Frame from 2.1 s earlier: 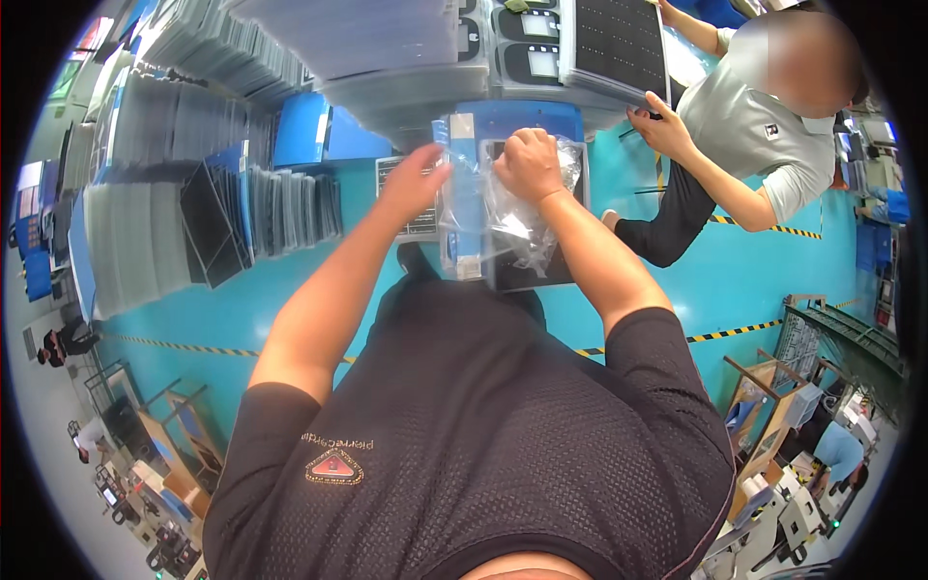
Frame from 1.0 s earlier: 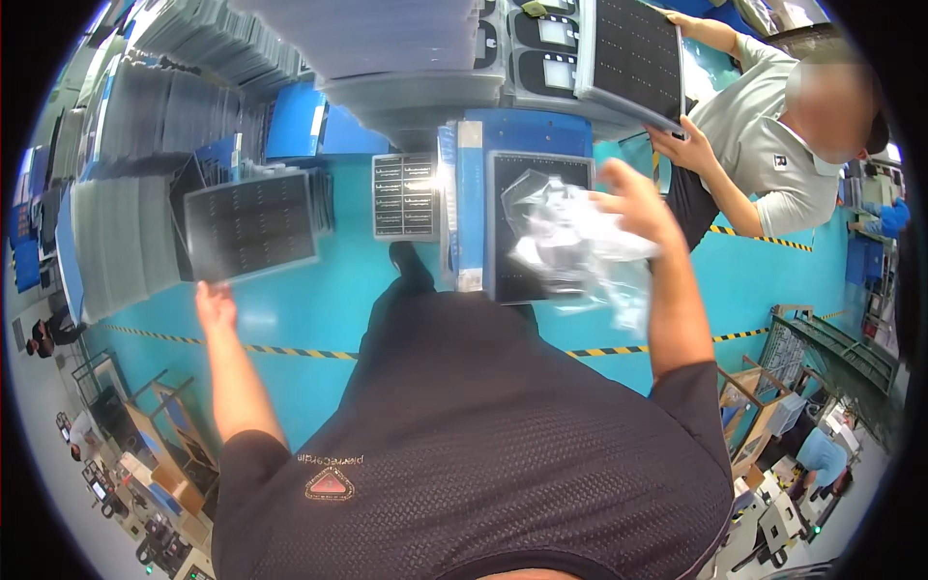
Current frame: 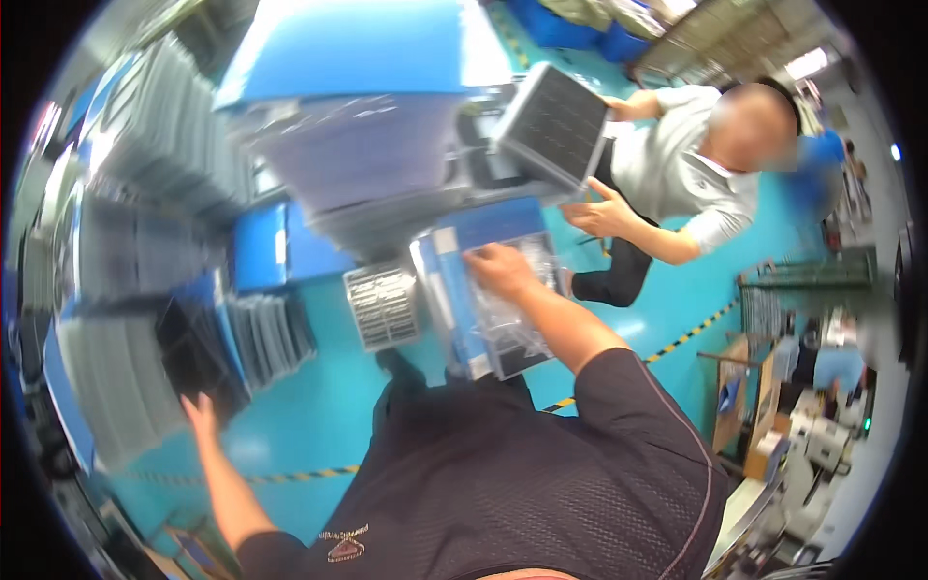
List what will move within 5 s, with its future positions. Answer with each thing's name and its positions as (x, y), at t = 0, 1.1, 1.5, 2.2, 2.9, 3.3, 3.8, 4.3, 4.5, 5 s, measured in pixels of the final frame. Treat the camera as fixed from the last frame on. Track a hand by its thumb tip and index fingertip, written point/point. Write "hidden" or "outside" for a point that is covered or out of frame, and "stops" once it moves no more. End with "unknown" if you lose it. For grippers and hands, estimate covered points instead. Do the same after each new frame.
crumpled clear plastic film: (515, 304) (510, 302) (504, 342) (515, 313) (519, 313) (507, 313) (503, 303) (537, 321) (532, 322) (577, 355)
black panel sheet: (518, 304) (518, 304) (489, 310) (303, 432) (218, 366) (208, 365) stops
black panel sheet: hidden hidden (529, 300) (529, 300) (529, 300) (529, 300) (529, 300) (543, 299) (517, 293) (362, 328)
left hand: (204, 397)/(182, 396) (436, 297)/(423, 280) (421, 285)/(431, 284) (232, 431)/(241, 429) (184, 389)/(162, 395) (351, 397)/(323, 377) (437, 312)/(421, 284) (467, 251)/(472, 250) (428, 255)/(436, 249) (289, 337)/(301, 332)
right hand: (474, 270)/(466, 257) (482, 265)/(485, 259) (461, 318)/(468, 310) (483, 272)/(479, 243) (482, 263)/(479, 252) (480, 264)/(484, 264) (478, 258)/(477, 253) (506, 274)/(514, 270) (504, 288)/(515, 284) (572, 309)/(580, 311)

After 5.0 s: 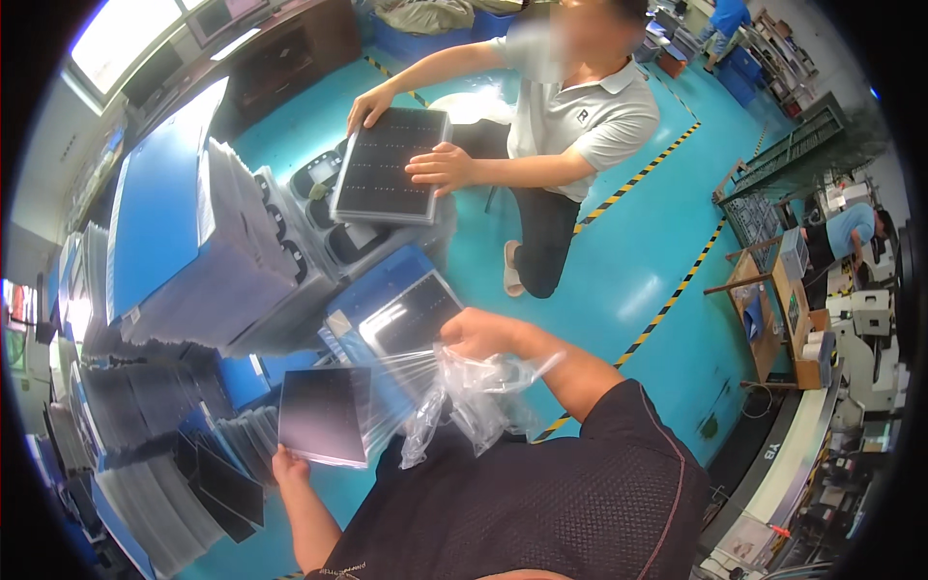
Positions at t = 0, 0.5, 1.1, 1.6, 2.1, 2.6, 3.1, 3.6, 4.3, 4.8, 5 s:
crumpled clear plastic film: (471, 394) (431, 366) (427, 366) (423, 362) (433, 361) (423, 364) (420, 359) (428, 406) (426, 360) stops
black panel sheet: (325, 416) (305, 489) (270, 503) (215, 482) (208, 468) (213, 475) (213, 475) (213, 475) (213, 475) hidden hidden
black panel sheet: (420, 331) (420, 331) (420, 331) (420, 331) (420, 331) (420, 331) (420, 331) (385, 340) (308, 494) (214, 474) (215, 484)
left hand: (273, 441)/(281, 434) (244, 494)/(248, 489) (216, 507)/(218, 505) (265, 470)/(231, 468) (251, 479)/(222, 468) (360, 425)/(333, 402) (369, 392)/(349, 369) (328, 349)/(335, 351) (247, 503)/(252, 501) (203, 486)/(190, 495) (290, 477)/(270, 474)
right hand: (446, 352)/(461, 349) (391, 339)/(385, 317) (379, 331)/(371, 317) (385, 329)/(376, 315) (392, 326)/(384, 314) (378, 326)/(378, 324) (377, 318)/(376, 314) (399, 366)/(415, 357) (378, 335)/(364, 326) (381, 329)/(372, 322) (385, 329)/(379, 322)

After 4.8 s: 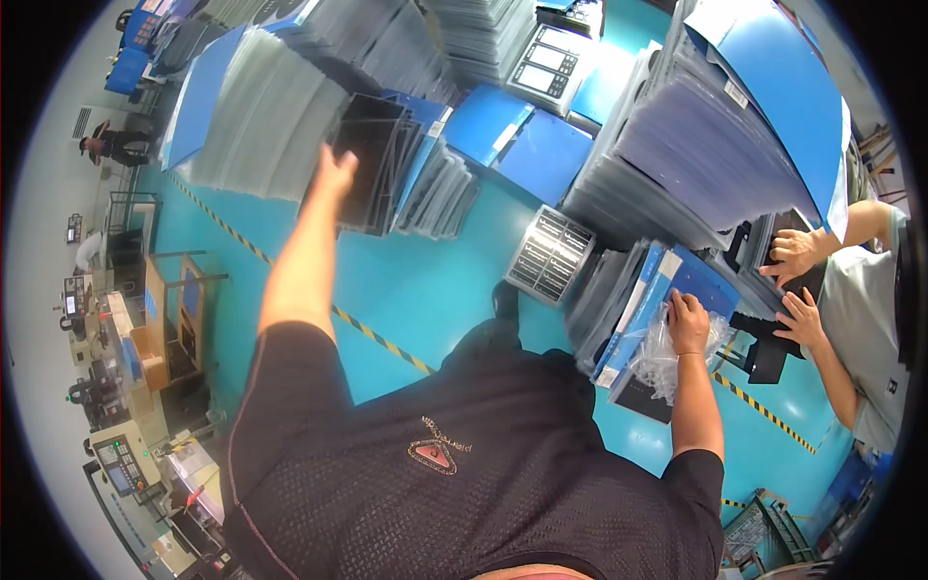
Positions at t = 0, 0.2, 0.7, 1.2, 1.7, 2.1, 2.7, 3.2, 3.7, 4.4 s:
crumpled clear plastic film: (667, 355) (666, 349) (657, 343) (676, 373) (706, 431) (662, 355) (665, 357) (660, 350) (657, 342) (720, 462)
black panel sheet: (670, 362) (670, 362) (670, 362) (670, 363) (541, 269) (427, 272) (351, 167) (365, 170) stops
black panel sheet: hidden hidden hidden hidden (670, 357) (670, 357) (670, 357) (670, 357) (670, 357) (588, 267)
left hand: (342, 162)/(312, 150) (433, 254)/(414, 226) (577, 301)/(574, 270) (676, 305)/(674, 287) (481, 220)/(485, 220) (373, 224)/(381, 225) (312, 137)/(287, 131) (484, 310)/(479, 283) (612, 305)/(610, 280) (534, 215)/(542, 220)
right hand: (670, 296)/(674, 285) (671, 300)/(674, 291) (668, 290)/(672, 286) (696, 320)/(701, 323) (727, 388)/(732, 391) (666, 305)/(675, 285) (670, 303)/(673, 291) (667, 298)/(669, 296) (671, 296)/(674, 290) (715, 415)/(727, 418)

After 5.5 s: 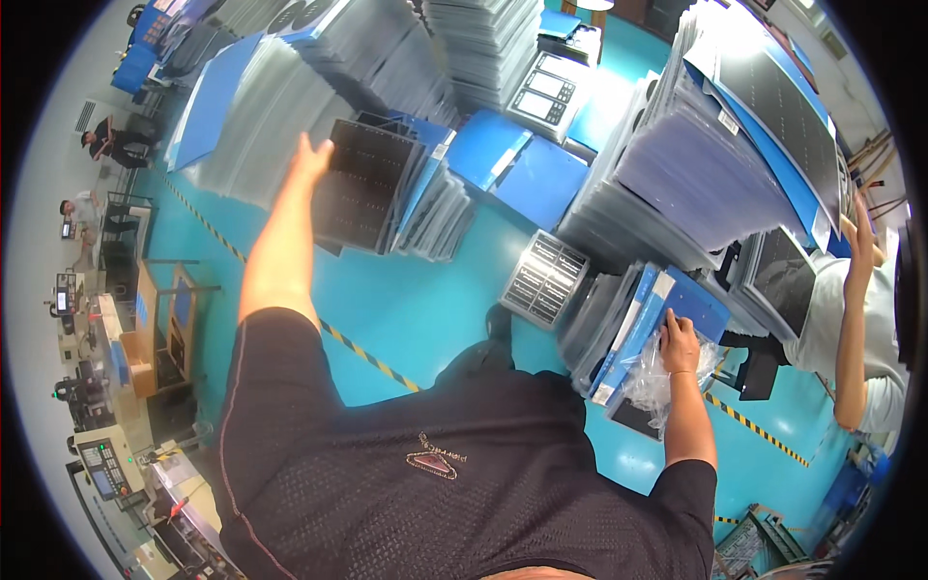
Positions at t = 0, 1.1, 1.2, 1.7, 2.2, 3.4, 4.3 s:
crumpled clear plastic film: (657, 380) (648, 362) (647, 361) (657, 381) (713, 462) (657, 374) (657, 385)
black panel sheet: (358, 186) (462, 236) (462, 236) (462, 236) (462, 236) hidden hidden
black panel sheet: (661, 381) (661, 381) (661, 381) (660, 378) (548, 280) (375, 183) (375, 183)
left hand: (329, 150)/(299, 138) (622, 353)/(625, 326) (620, 350)/(623, 324) (648, 328)/(646, 307) (510, 229)/(520, 231) (432, 304)/(421, 275) (647, 333)/(647, 312)
right hand: (665, 322)/(670, 309) (664, 316)/(664, 307) (664, 316)/(664, 307) (678, 330)/(681, 330) (731, 425)/(741, 430) (663, 324)/(666, 317) (677, 326)/(680, 327)

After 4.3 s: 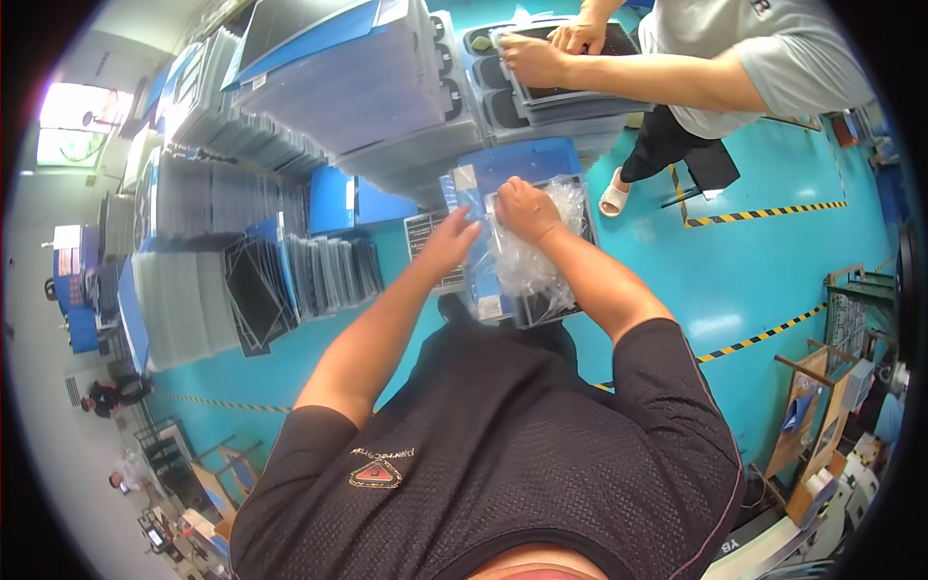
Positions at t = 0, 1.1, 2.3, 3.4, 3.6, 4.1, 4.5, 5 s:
crumpled clear plastic film: (534, 261) (542, 259) (531, 257) (634, 276) (595, 273) (533, 263) (533, 246) (532, 247)
black panel sheet: (544, 251) (344, 334) (253, 288) (253, 288) (253, 288) (253, 288) hidden hidden
black panel sheet: hidden (549, 258) (549, 258) (408, 271) (326, 290) (295, 334) (250, 288) (255, 296)
left hand: (477, 230)/(472, 213) (283, 319)/(290, 319) (394, 322)/(382, 305) (329, 267)/(336, 263) (267, 311)/(274, 304) (242, 317)/(247, 316) (266, 292)/(249, 284) (322, 302)/(302, 282)
right hand: (501, 199)/(505, 198) (508, 215)/(496, 199) (502, 210)/(503, 206) (618, 230)/(638, 217) (572, 232)/(572, 207) (507, 226)/(499, 205) (503, 200)/(502, 179) (497, 199)/(491, 181)

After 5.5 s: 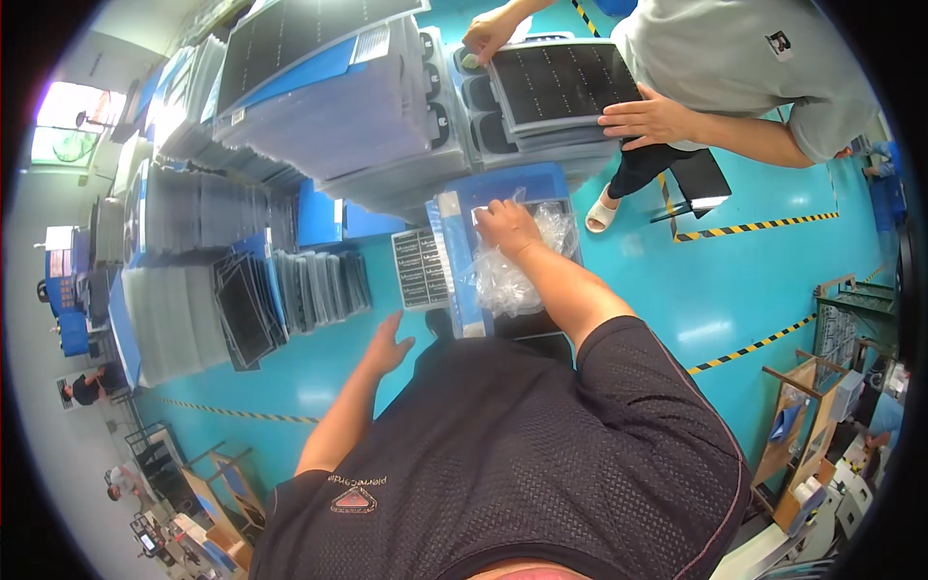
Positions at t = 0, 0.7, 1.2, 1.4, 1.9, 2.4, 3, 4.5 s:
black panel sheet: (528, 270) (528, 270) (528, 270) (528, 270) (528, 270) (528, 270) (528, 270) (329, 357)
left hand: (411, 339)/(398, 309) (400, 319)/(389, 289) (405, 319)/(396, 294) (405, 319)/(397, 297) (405, 325)/(400, 303) (406, 336)/(401, 315) (428, 286)/(429, 272) (267, 339)/(274, 336)

